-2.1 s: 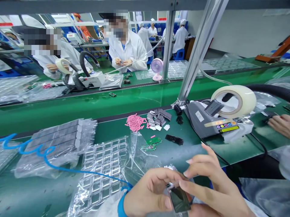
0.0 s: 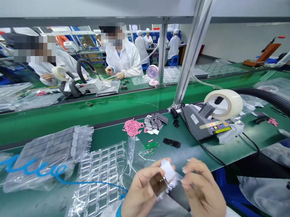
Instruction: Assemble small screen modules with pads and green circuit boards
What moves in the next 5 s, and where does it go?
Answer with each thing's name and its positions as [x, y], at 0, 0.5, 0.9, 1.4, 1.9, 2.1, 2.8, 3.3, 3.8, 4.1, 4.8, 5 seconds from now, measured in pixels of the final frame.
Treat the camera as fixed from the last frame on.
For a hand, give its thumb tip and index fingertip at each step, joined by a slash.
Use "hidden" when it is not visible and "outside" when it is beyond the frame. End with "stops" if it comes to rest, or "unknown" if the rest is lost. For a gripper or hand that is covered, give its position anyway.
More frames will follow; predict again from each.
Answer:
dark screen module in clear housing: [159, 184] [143, 184] [134, 196] [134, 196] [148, 191] [148, 191] [146, 196] [155, 191] [163, 184] [154, 181] [202, 180] [212, 166]
white backlight pad: [168, 171] [153, 172] [146, 179] [145, 177] [156, 173] [156, 173] [157, 175] [166, 172] [162, 180] [154, 177] [203, 178] hidden
pink connector strip: [150, 141] [150, 141] [153, 140] [157, 138] [155, 208] [155, 202] [152, 206] [161, 199] hidden hidden hidden [208, 160]
left hand: [153, 188]/[162, 173] [136, 188]/[148, 175] [125, 201]/[142, 182] [127, 205]/[142, 182] [144, 200]/[155, 179] [144, 200]/[156, 180] [140, 207]/[155, 187] [152, 199]/[166, 186] [161, 191]/[163, 170] [155, 186]/[156, 167] [209, 185]/[207, 186] [210, 164]/[205, 169]
right hand: [185, 175]/[182, 180] [155, 145]/[156, 143] [148, 142]/[149, 139] [155, 139]/[155, 141] [166, 191]/[160, 211] [165, 192]/[157, 213] [173, 192]/[167, 183] [173, 166]/[164, 169] [168, 185]/[162, 183] [164, 191]/[155, 180] [211, 183]/[206, 180] [224, 135]/[223, 134]

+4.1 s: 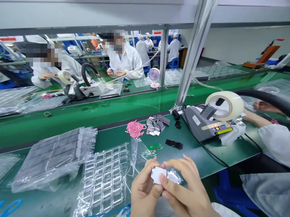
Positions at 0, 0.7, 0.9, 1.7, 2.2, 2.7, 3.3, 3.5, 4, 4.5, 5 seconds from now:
dark screen module in clear housing: [159, 180] [201, 181] [210, 167] [200, 165] [189, 163] [193, 174] [149, 173] [147, 170] [154, 166] [153, 168] [170, 181]
white backlight pad: [159, 175] [207, 178] hidden hidden hidden hidden [147, 172] [146, 168] [153, 164] [152, 167] [169, 179]
pink connector strip: hidden hidden [218, 159] [205, 153] [190, 153] [193, 165] [153, 170] [152, 167] [159, 164] [158, 167] [177, 179]
green circuit board: [155, 147] [155, 147] [155, 147] [155, 147] [155, 147] [155, 147] [155, 147] [153, 144] [167, 152] [182, 159] [188, 159]
left hand: [161, 184]/[161, 167] [213, 185]/[211, 186] [214, 164]/[209, 169] [198, 160]/[201, 161] [187, 159]/[190, 159] [190, 170]/[184, 177] [150, 175]/[149, 175] [151, 172]/[148, 161] [157, 166]/[155, 158] [156, 169]/[152, 164] [173, 188]/[167, 172]
right hand: [170, 189]/[160, 179] [215, 183]/[211, 180] [227, 136]/[225, 135] [232, 173]/[230, 174] [195, 161]/[197, 169] [186, 173]/[187, 161] [155, 143]/[156, 141] [155, 144]/[156, 140] [170, 150]/[171, 150] [183, 157]/[183, 157] [193, 163]/[191, 160]

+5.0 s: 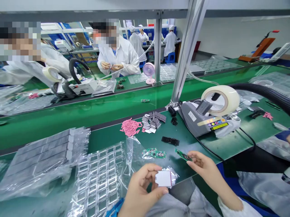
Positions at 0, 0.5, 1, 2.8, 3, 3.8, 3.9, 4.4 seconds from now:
dark screen module in clear housing: [164, 180] hidden hidden [103, 110] [95, 113] stops
green circuit board: [184, 156] [164, 190] [170, 193] [103, 110] [95, 113] stops
clear plastic housing: hidden hidden hidden hidden hidden hidden [111, 159] [139, 177]
clear plastic wrapping sheet: [136, 157] [136, 157] [136, 157] [136, 157] [136, 157] [136, 163] [135, 164] [141, 153]
left hand: [167, 188]/[161, 172] [182, 209]/[173, 186] outside/[174, 193] [104, 103]/[102, 102] [103, 96]/[102, 95] [122, 160]/[120, 161] [116, 155]/[116, 157] [139, 181]/[140, 164]
right hand: [188, 160]/[186, 157] [182, 196]/[172, 192] [184, 197]/[177, 198] unknown

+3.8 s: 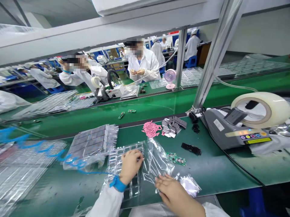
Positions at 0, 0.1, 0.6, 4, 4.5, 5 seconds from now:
clear plastic housing: hidden [136, 154] [162, 174] outside [238, 193] [186, 193]
dark glass screen: hidden hidden hidden hidden [220, 186] [194, 181]
clear plastic wrapping sheet: [156, 163] [156, 163] [162, 156] stops
left hand: [144, 156]/[143, 158] [140, 151]/[139, 153] [164, 178]/[163, 163] outside unknown
right hand: [162, 194]/[151, 188] [162, 194]/[151, 188] [169, 177]/[163, 173] unknown

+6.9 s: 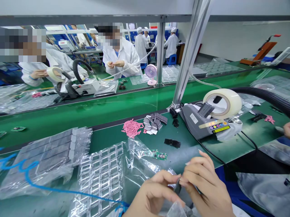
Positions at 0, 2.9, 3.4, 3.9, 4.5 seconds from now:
clear plastic housing: [175, 211] [173, 211] [180, 216] outside outside
left hand: outside/[184, 206] outside/[181, 201] unknown
right hand: [186, 175]/[184, 186] [183, 182]/[181, 193] [180, 182]/[182, 194] [187, 201]/[189, 212] [193, 198]/[196, 216]

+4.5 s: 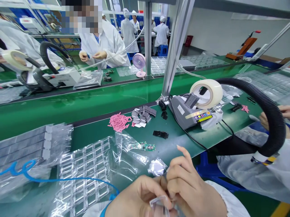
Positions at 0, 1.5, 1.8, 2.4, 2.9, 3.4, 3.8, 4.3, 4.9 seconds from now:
clear plastic housing: [160, 206] [130, 199] [131, 207] hidden hidden hidden [122, 186] [139, 211] [140, 185]
dark glass screen: hidden [154, 189] [151, 187] [157, 193] [155, 187] [153, 183] [137, 168] [155, 189] [169, 176]
left hand: outside/[170, 208] [141, 192]/[146, 200] outside/[145, 213] outside outside/[157, 211] outside/[159, 201] [113, 184]/[132, 180] outside/[155, 211] [133, 192]/[148, 173]
right hand: [173, 184]/[175, 201] outside/[157, 175] [169, 216]/[159, 176] [162, 179]/[166, 186] [159, 181]/[164, 186] [159, 172]/[160, 179] [161, 168]/[163, 176] [158, 209]/[158, 180] [171, 186]/[172, 169]

